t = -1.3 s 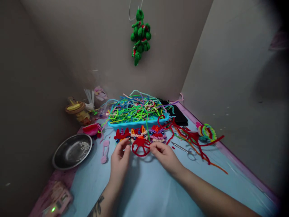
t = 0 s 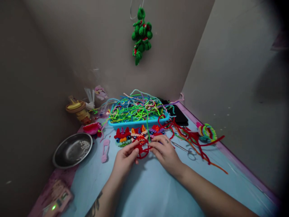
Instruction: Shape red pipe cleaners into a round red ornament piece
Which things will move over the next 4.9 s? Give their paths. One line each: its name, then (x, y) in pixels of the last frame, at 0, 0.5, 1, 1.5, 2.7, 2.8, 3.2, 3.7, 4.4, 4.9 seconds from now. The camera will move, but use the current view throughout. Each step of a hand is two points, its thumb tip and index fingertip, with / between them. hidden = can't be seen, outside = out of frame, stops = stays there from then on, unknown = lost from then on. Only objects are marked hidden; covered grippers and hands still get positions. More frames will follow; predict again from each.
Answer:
left hand: (141, 149)/(140, 142) (141, 150)/(139, 142) (144, 156)/(141, 143) (143, 154)/(141, 145) (142, 150)/(138, 144) (142, 150)/(138, 144) (142, 150)/(138, 145) (141, 149)/(136, 145) (145, 152)/(144, 150) (146, 154)/(140, 148)
right hand: (153, 148)/(148, 146) (156, 146)/(150, 147) (156, 151)/(150, 151) (154, 150)/(149, 151) (149, 156)/(150, 138) (150, 154)/(150, 139) (152, 151)/(151, 151) (146, 172)/(146, 173) (152, 151)/(149, 151) (151, 152)/(148, 152)

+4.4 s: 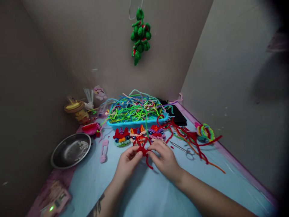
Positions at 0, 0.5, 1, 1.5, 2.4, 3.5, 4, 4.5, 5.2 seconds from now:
left hand: (144, 153)/(143, 150) (145, 154)/(139, 149) (144, 154)/(139, 149) (146, 156)/(141, 150) (142, 153)/(136, 150) (143, 153)/(139, 146) (142, 154)/(141, 146) (140, 151)/(135, 142) (144, 151)/(134, 141)
right hand: (150, 151)/(147, 151) (150, 152)/(147, 153) (148, 152)/(146, 153) (148, 152)/(149, 158) (146, 163)/(145, 167) (146, 154)/(148, 157) (146, 155)/(146, 152) (151, 143)/(155, 150) (148, 148)/(150, 150)

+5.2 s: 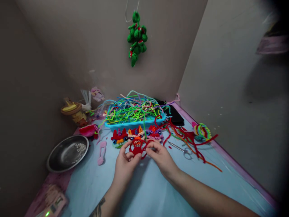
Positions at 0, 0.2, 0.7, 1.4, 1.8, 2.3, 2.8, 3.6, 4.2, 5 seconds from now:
left hand: (142, 152)/(132, 142) (137, 148)/(129, 141) (140, 152)/(131, 142) (141, 153)/(133, 143) (142, 155)/(134, 144) (142, 154)/(134, 142) (141, 154)/(134, 143) (138, 151)/(132, 143) stops
right hand: (146, 149)/(148, 151) (152, 142)/(155, 148) (151, 143)/(149, 142) (152, 147)/(149, 148) (150, 149)/(147, 150) (151, 148)/(147, 151) (150, 149)/(147, 152) (149, 155)/(142, 155) (145, 157)/(140, 153) (147, 169)/(138, 171)

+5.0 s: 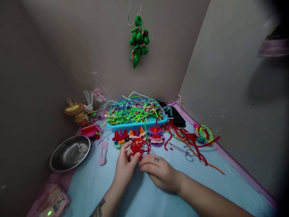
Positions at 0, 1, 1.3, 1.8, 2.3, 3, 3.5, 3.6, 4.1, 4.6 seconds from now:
red pipe cleaner wheel ornament: (139, 149) (142, 153) (142, 153) (142, 153) (140, 150) (143, 154) (143, 155) (143, 153) stops
left hand: (140, 152)/(133, 144) (144, 157)/(138, 146) (144, 157)/(138, 146) (144, 157)/(138, 146) (143, 155)/(135, 143) (144, 157)/(136, 144) (142, 156)/(134, 142) (139, 154)/(131, 141) (144, 155)/(138, 143) (144, 154)/(140, 146)
right hand: (148, 170)/(140, 172) (148, 153)/(146, 153) (148, 153)/(147, 156) (148, 154)/(146, 157) (144, 157)/(144, 158) (146, 155)/(148, 157) (147, 152)/(150, 158) (148, 150)/(151, 156) (147, 148)/(149, 155) (148, 151)/(149, 154)

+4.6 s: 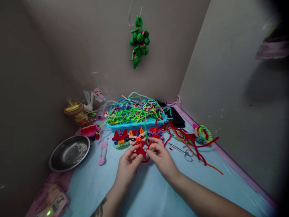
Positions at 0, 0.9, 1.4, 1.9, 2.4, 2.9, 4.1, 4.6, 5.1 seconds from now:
left hand: (143, 154)/(140, 146) (147, 158)/(141, 148) (145, 156)/(139, 146) (147, 160)/(142, 150) (146, 158)/(141, 148) (146, 158)/(140, 148) (142, 154)/(137, 144) (146, 157)/(140, 147) (144, 158)/(141, 149)
right hand: (148, 151)/(149, 154) (145, 152)/(148, 156) (151, 147)/(147, 146) (151, 150)/(147, 153) (149, 154)/(144, 149) (150, 161)/(142, 146) (146, 164)/(143, 165) (148, 153)/(146, 155) (146, 155)/(145, 158)

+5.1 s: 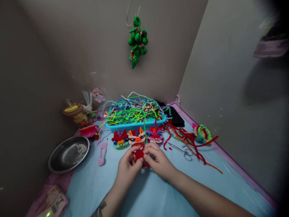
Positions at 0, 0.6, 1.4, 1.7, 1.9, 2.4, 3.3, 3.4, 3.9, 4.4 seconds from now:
red pipe cleaner wheel ornament: (140, 155) (142, 155) (140, 152) (142, 154) (141, 153) (141, 154) (143, 148) (143, 148) (142, 149) (142, 150)
left hand: (143, 158)/(140, 149) (143, 159)/(141, 148) (142, 154)/(135, 143) (144, 157)/(138, 145) (143, 156)/(136, 144) (143, 158)/(137, 146) (135, 151)/(134, 148) (135, 151)/(135, 150) (137, 152)/(139, 154) (136, 152)/(137, 157)
right hand: (145, 155)/(144, 158) (145, 155)/(147, 159) (144, 159)/(143, 161) (145, 154)/(146, 155) (145, 152)/(146, 153) (144, 155)/(148, 160) (149, 147)/(151, 153) (149, 147)/(151, 153) (148, 150)/(149, 155) (148, 152)/(149, 156)

